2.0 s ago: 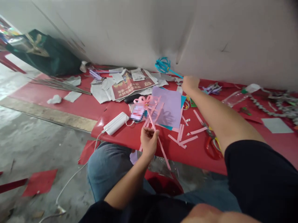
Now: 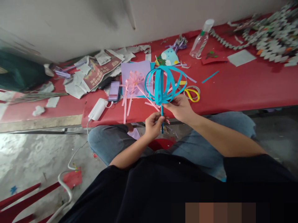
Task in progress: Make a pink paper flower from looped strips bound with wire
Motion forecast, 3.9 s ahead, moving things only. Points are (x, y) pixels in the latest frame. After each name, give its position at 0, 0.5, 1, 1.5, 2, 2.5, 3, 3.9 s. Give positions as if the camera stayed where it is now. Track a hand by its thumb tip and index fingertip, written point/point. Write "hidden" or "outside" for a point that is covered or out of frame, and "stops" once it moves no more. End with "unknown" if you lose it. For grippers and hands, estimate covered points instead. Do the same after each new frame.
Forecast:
pink looped paper flower with stem: (137, 85) (137, 85) (137, 85) (137, 85) (137, 85) (137, 85) (137, 85) (148, 53)
blue looped paper flower with stem: (162, 89) (168, 87) (177, 84) (180, 86) (181, 87) (182, 88) (159, 71) (112, 68)
left hand: (164, 117)/(164, 115) (166, 118)/(165, 117) (169, 121)/(169, 119) (171, 122)/(172, 120) (171, 123)/(171, 120) (171, 123)/(172, 121) (163, 116)/(163, 116) (140, 104)/(141, 103)

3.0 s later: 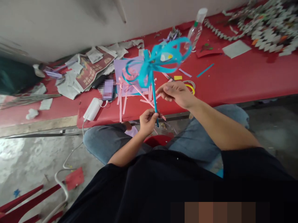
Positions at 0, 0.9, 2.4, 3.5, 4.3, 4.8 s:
pink looped paper flower with stem: (131, 84) (138, 48) (132, 52) (154, 39) (158, 38) (163, 38)
blue looped paper flower with stem: (151, 67) (101, 66) (104, 63) (112, 59) (115, 61) (120, 60)
left hand: (157, 113)/(158, 113) (134, 102)/(135, 101) (130, 103)/(135, 101) (135, 103)/(135, 103) (137, 105)/(134, 105) (137, 105)/(133, 105)
right hand: (162, 88)/(161, 96) (148, 98)/(154, 100) (152, 100)/(149, 100) (151, 101)/(156, 99) (154, 100)/(158, 100) (153, 99)/(157, 100)

